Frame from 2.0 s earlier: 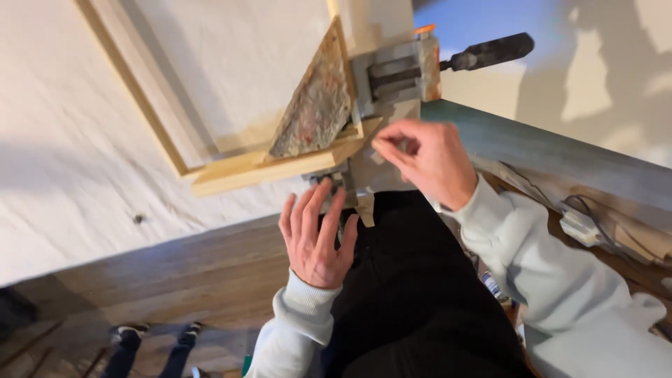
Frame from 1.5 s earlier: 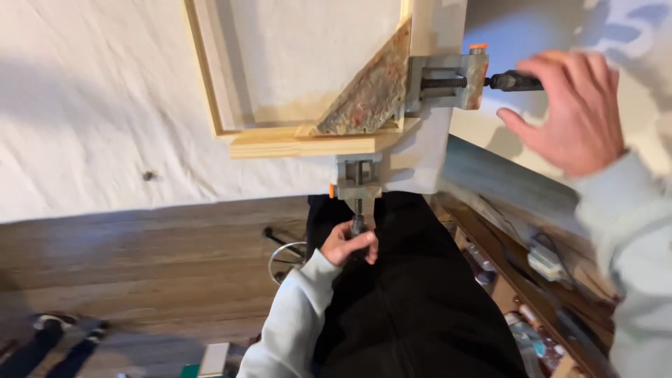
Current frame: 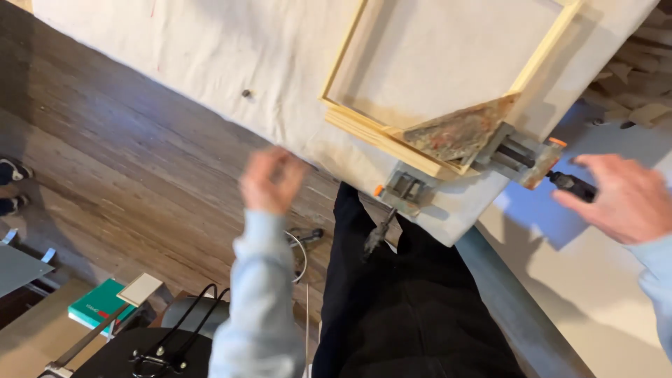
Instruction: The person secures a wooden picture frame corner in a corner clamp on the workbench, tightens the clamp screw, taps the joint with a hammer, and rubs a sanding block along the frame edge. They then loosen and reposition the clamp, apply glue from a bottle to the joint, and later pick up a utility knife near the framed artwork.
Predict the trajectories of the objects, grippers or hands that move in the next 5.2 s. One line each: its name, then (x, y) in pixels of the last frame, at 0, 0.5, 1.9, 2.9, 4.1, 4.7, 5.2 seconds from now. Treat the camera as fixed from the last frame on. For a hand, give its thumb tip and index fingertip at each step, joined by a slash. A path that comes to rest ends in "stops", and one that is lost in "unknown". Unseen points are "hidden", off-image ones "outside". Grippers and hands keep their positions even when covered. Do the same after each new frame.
black clamp screw handle: (575, 187) (584, 164) stops
small metal nail holder: (246, 93) (263, 113) (272, 157) hidden (236, 79) stops
left hand: (304, 164)/(289, 151) (265, 110)/(264, 102) (294, 168)/(297, 152) (313, 118)/(306, 91) (440, 157)/(444, 148) (429, 161)/(431, 153) (432, 155)/(434, 150)
right hand: (553, 190)/(570, 164) (350, 182)/(352, 159) (290, 166)/(284, 153) (473, 199)/(475, 193) (618, 69)/(606, 55) unknown

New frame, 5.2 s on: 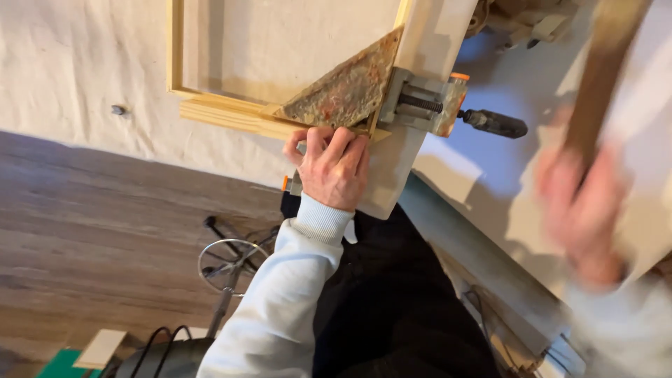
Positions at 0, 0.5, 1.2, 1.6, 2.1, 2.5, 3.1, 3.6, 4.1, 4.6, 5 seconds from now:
wooden-handled hammer: (598, 89) (438, 201) (422, 195) (419, 193) (444, 202) (473, 233) (415, 201) (457, 216) (435, 216) (447, 214) (466, 195)
left hand: (362, 147)/(362, 142) (362, 146)/(361, 140) (359, 144)/(357, 140) (364, 142)/(362, 138) (368, 146)/(370, 136) (385, 145)/(377, 77) (373, 147)/(385, 71) (373, 142)/(378, 73) (375, 142)/(375, 74) (372, 144)/(380, 70) (377, 147)/(387, 71)
right hand: (565, 162)/(566, 127) (449, 254)/(454, 224) (433, 246)/(439, 214) (436, 243)/(442, 213) (448, 255)/(457, 226) (453, 280)/(461, 253) (424, 255)/(429, 242) (432, 265)/(435, 253) (429, 258)/(430, 248) (432, 263)/(434, 254) (450, 257)/(451, 245)

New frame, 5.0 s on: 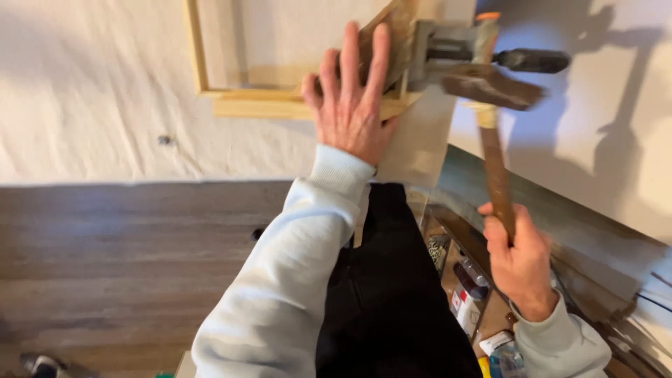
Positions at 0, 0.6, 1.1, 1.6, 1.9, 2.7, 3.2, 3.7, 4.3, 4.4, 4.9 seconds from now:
paint-stained triangular block: (391, 44) (391, 44) (391, 44) (391, 44) (391, 44) (391, 44) (391, 44) (391, 44) (399, 18) (405, 10) outside
wooden-handled hammer: (494, 152) outside outside stops
black clamp screw handle: (533, 61) (533, 61) (533, 61) (567, 66) (578, 56) (616, 26) (597, 48) (621, 9) outside stops
black clamp screw handle: hidden hidden hidden (385, 198) (394, 205) (385, 210) (385, 208) (381, 207) (371, 198) (368, 195) (348, 177)
mitred wooden strip: (292, 108) (292, 108) (292, 108) (292, 108) (292, 108) (292, 108) (292, 108) (292, 108) (288, 49) (305, 25) (305, 25)
left hand: (391, 122)/(380, 37) (399, 125)/(400, 107) (407, 166)/(400, 151) (382, 197)/(375, 219) (393, 203)/(387, 221) (367, 225)/(377, 222) (386, 225)/(367, 219) (354, 211)/(378, 219) (398, 91)/(348, 20) (403, 83)/(356, 4) (341, 33)/outside
right hand: (490, 220)/(489, 209) outside outside (538, 93)/(540, 88) (543, 70)/(558, 60) (589, 60)/(587, 53) (594, 48)/(574, 85) (578, 68)/(600, 39) (576, 68)/(603, 17) (580, 66)/(607, 17) (574, 53)/(590, 8)

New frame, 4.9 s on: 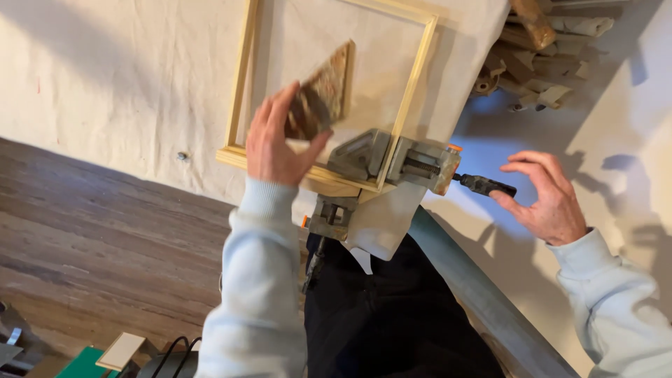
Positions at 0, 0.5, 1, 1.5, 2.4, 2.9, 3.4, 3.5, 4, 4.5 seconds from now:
light wooden picture frame: (328, 89) (315, 87) (304, 77) (299, 79) (376, 182) (460, 181) (476, 248) (476, 247) (593, 120) outside
paint-stained triangular block: (320, 100) (282, 90) stops
mitred wooden strip: (304, 176) (280, 175) (262, 176) (384, 205) stops
left hand: (330, 135)/(296, 81) (296, 170)/(281, 158) (289, 185)/(275, 156) (242, 136)/(241, 94) (311, 76)/(351, 48) outside outside outside outside outside
right hand: (494, 195)/(508, 169) (427, 53)/(443, 9) (400, 21)/(405, 7) unknown

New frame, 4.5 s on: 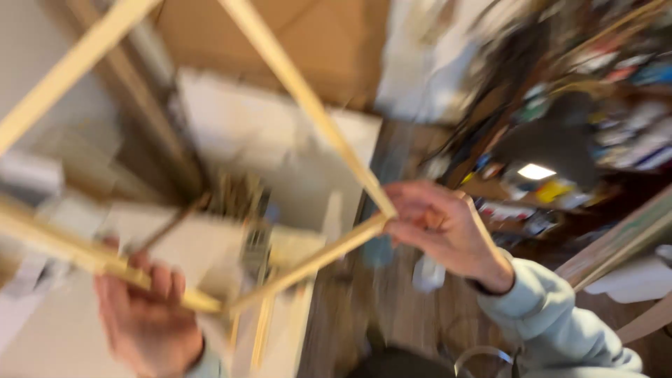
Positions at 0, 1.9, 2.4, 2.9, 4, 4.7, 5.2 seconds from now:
light wooden picture frame: (189, 168) outside hidden hidden hidden hidden hidden
yellow and black utility knife: outside outside outside outside (140, 368) (189, 315) (216, 308)
right hand: (399, 229)/(386, 193) outside unknown

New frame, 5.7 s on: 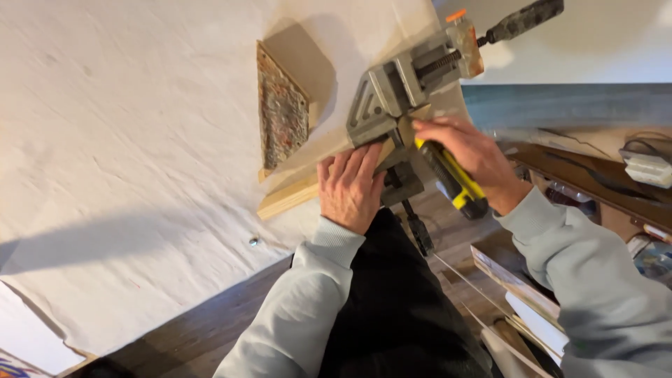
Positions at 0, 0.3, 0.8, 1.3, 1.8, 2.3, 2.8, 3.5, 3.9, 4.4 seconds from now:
yellow and black utility knife: (449, 176) (459, 197) (480, 191) (475, 169) (476, 194) (428, 227) (230, 256) (126, 223) stops
left hand: (384, 178)/(379, 144) (385, 177)/(379, 142) (388, 178)/(383, 143) (390, 180)/(383, 147) (395, 181)/(387, 147) (364, 267)/(349, 235) (226, 306)/(235, 305) (137, 306)/(117, 295) (10, 231)/outside outside
right hand: (431, 166)/(423, 138) (437, 172)/(429, 151) (448, 169)/(440, 152) (444, 161)/(430, 143) (450, 165)/(438, 146) (402, 224)/(391, 203) (211, 273)/(210, 263) outside outside outside

